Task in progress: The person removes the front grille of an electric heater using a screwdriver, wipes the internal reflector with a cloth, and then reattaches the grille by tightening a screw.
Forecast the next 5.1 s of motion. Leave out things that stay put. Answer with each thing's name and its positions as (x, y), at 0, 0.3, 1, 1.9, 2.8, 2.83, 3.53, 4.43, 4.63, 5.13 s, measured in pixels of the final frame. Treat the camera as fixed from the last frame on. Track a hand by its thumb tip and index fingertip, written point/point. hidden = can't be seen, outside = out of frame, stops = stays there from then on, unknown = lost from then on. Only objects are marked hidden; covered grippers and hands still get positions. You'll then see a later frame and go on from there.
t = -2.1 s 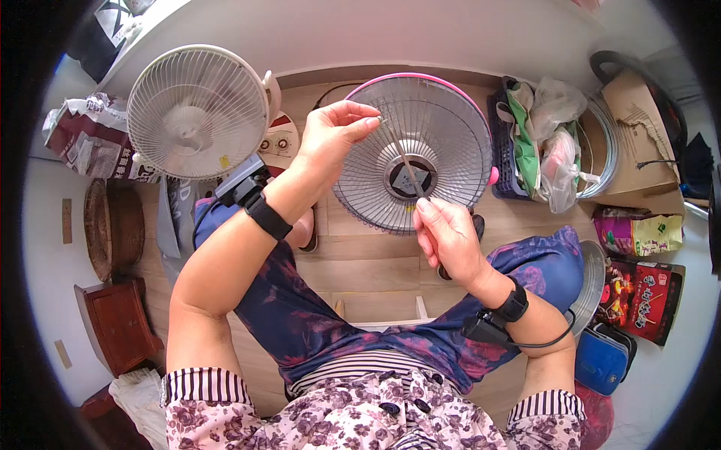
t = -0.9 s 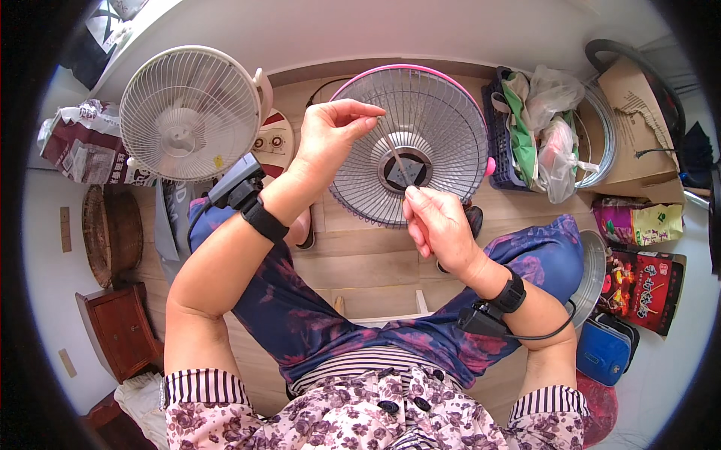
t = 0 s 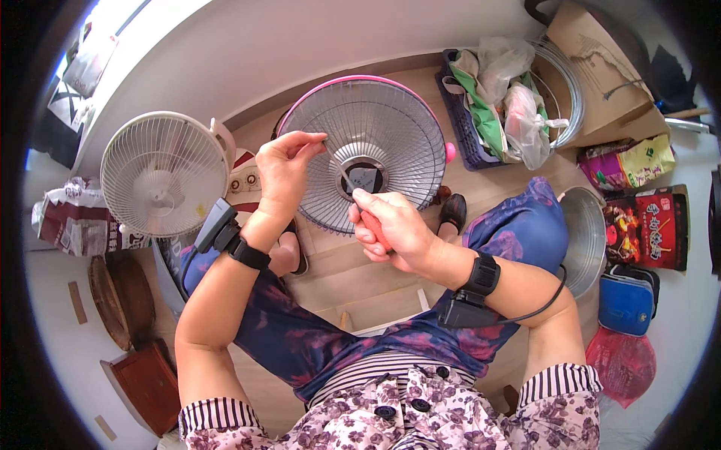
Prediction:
red-handled screwdriver: (357, 197) (364, 192) (429, 177) (436, 166) (443, 160) (443, 160) (452, 164) stops
small metal screw: (323, 142) (334, 141) (411, 122) (425, 123) hidden hidden hidden hidden hidden hidden
left hand: (319, 144)/(323, 137) (332, 142)/(335, 134) (408, 119)/(415, 118) (418, 127)/(426, 120) (417, 118)/(429, 116) (418, 118)/(429, 116) (419, 119)/(429, 115) (421, 124)/(433, 116) stops
right hand: (361, 188)/(355, 219) (363, 188)/(361, 217) (417, 176)/(416, 187) (432, 173)/(431, 153) (443, 163)/(434, 164) (442, 164)/(433, 166) (444, 171)/(444, 173) (447, 172)/(443, 178) (446, 172)/(441, 179) (444, 170)/(436, 181)

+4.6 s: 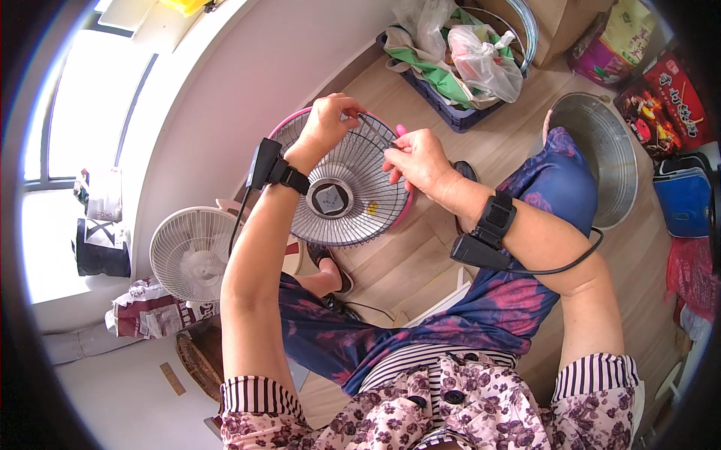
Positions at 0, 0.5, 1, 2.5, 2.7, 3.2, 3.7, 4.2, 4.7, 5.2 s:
red-handled screwdriver: (393, 145) (392, 148) (390, 151) (456, 122) (445, 129) (423, 109) (421, 106) (425, 107) (413, 86) (425, 124)
left hand: (356, 125)/(362, 110) (358, 124)/(364, 111) (358, 124)/(363, 112) (277, 156)/(278, 138) (258, 159)/(257, 145) (231, 167)/(231, 159) (234, 168)/(236, 160) (292, 183)/(283, 162) (311, 190)/(298, 161) (296, 180)/(266, 168)
right hand: (389, 156)/(389, 164) (386, 155)/(385, 169) (384, 157)/(383, 171) (445, 118)/(451, 122) (440, 128)/(443, 129) (428, 112)/(431, 111) (427, 110)/(427, 111) (430, 108)/(430, 106) (403, 90)/(411, 99) (407, 134)/(412, 136)

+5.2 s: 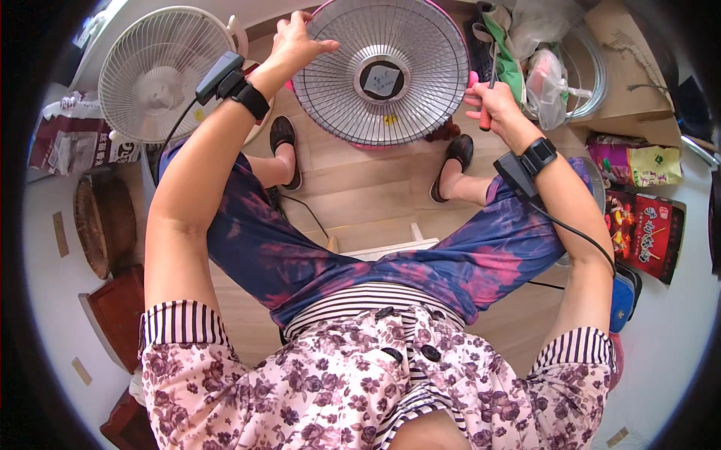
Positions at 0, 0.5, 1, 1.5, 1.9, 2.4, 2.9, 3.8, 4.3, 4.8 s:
red-handled screwdriver: (491, 88) (486, 97) (501, 102) (516, 112) (523, 140) (533, 176) (533, 171) (527, 145) (518, 165) (508, 177)
round wire heater grille: (381, 72) (397, 72) (407, 73) (413, 79) (422, 109) (436, 175) (437, 186) (418, 113) (418, 112) (416, 151)
left hand: (336, 46)/(308, 16) (363, 46)/(338, 26) (366, 46)/(346, 27) (352, 41)/(348, 34) (348, 109)/(346, 103) (322, 199)/(336, 180) (317, 208)/(335, 187) (349, 41)/(347, 31) (356, 66)/(357, 69) (334, 136)/(332, 151)
right hand: (472, 83)/(469, 88) (479, 84)/(480, 85) (492, 88)/(489, 92) (506, 94)/(500, 102) (516, 132)/(506, 138) (525, 165)/(516, 167) (529, 162)/(518, 164) (521, 129)/(516, 132) (511, 149)/(504, 154) (499, 166)/(493, 174)

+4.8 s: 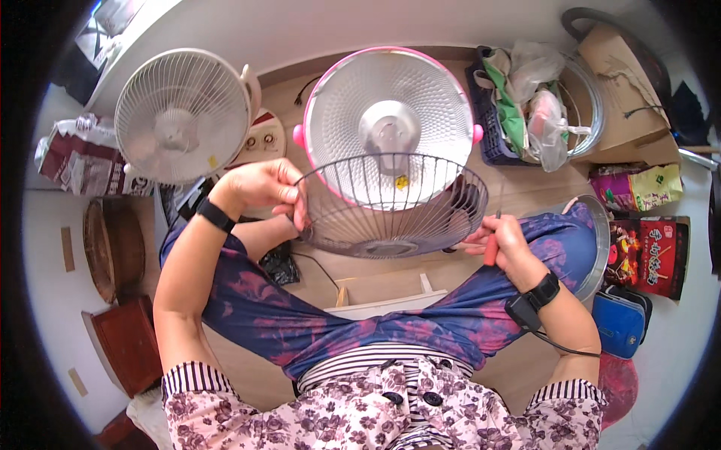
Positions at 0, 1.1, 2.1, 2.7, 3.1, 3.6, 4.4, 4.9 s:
red-handled screwdriver: (496, 226) (488, 200) (480, 203) (486, 195) (483, 91) (480, 47) (474, 173) (455, 187)
round wire heater grille: (392, 209) (355, 249) (348, 241) (359, 247) stops
left hand: (298, 198)/(298, 214) (330, 199)/(326, 214) (335, 200)/(330, 187) (326, 202)/(317, 201) (343, 87)/(343, 90) (355, 49)/(344, 34) (315, 79)/(312, 75) (292, 82)/(287, 84)
right hand: (485, 216)/(479, 226) (471, 196)/(468, 201) (456, 202)/(457, 199) (463, 191)/(462, 186) (450, 93)/(452, 90) (461, 40)/(461, 41) (471, 173)/(472, 172) (454, 189)/(451, 183)

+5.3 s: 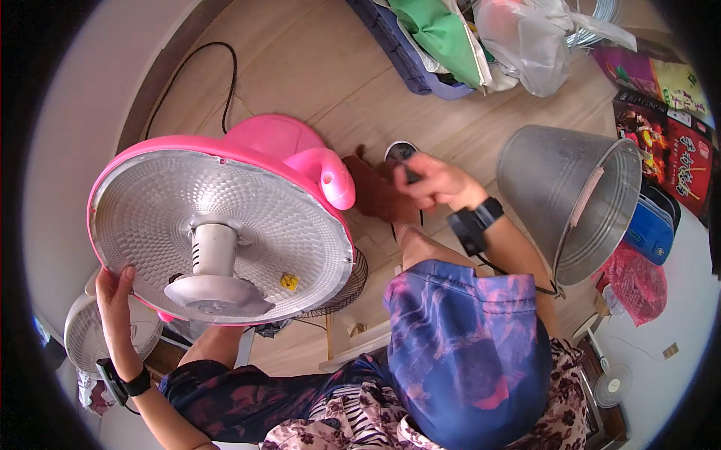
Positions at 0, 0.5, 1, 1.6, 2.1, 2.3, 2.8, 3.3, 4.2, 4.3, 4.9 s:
red-handled screwdriver: (412, 174) (473, 151) (411, 144) (364, 94) (347, 90) (349, 90) (350, 92) (348, 93) (412, 102) (407, 96) (126, 413)
small metal screw: hidden hidden hidden hidden hidden hidden hidden hidden (123, 292) (120, 295) (89, 311)
brown cloth: (377, 189) (410, 155) (411, 134) (427, 124) stops
left hand: (127, 269)/(125, 259) (127, 272)/(123, 257) (130, 270)/(125, 256) (134, 269)/(129, 258) (134, 273)/(125, 257) (98, 279)/(81, 261) (153, 271)/(153, 258) (185, 253)/(186, 236) (116, 300)/(112, 279) (117, 305)/(112, 282) (90, 328)/(82, 292)
right hand: (409, 197)/(409, 193) (464, 157)/(459, 150) (387, 146)/(389, 142) (354, 101)/(358, 94) (350, 100)/(350, 89) (353, 100)/(350, 89) (352, 97)/(351, 86) (348, 99)/(345, 86) (388, 87)/(390, 74) (387, 86)/(388, 70) (144, 428)/(132, 400)

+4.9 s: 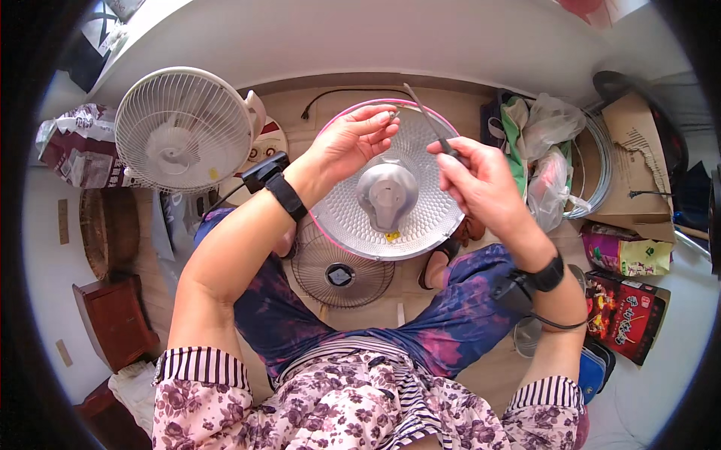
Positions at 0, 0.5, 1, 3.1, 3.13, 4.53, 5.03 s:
red-handled screwdriver: (446, 147) (435, 139) (424, 160) (421, 148) (421, 148) (420, 143) (419, 140)
small metal screw: (395, 114) (401, 125) (387, 106) (401, 107) (401, 107) (401, 102) (401, 100)
right hand: (445, 158)/(435, 152) (421, 146)/(417, 141) (419, 167)/(415, 155) (416, 152)/(419, 133) (416, 153)/(420, 134) (417, 149)/(418, 130) (417, 147)/(415, 132)

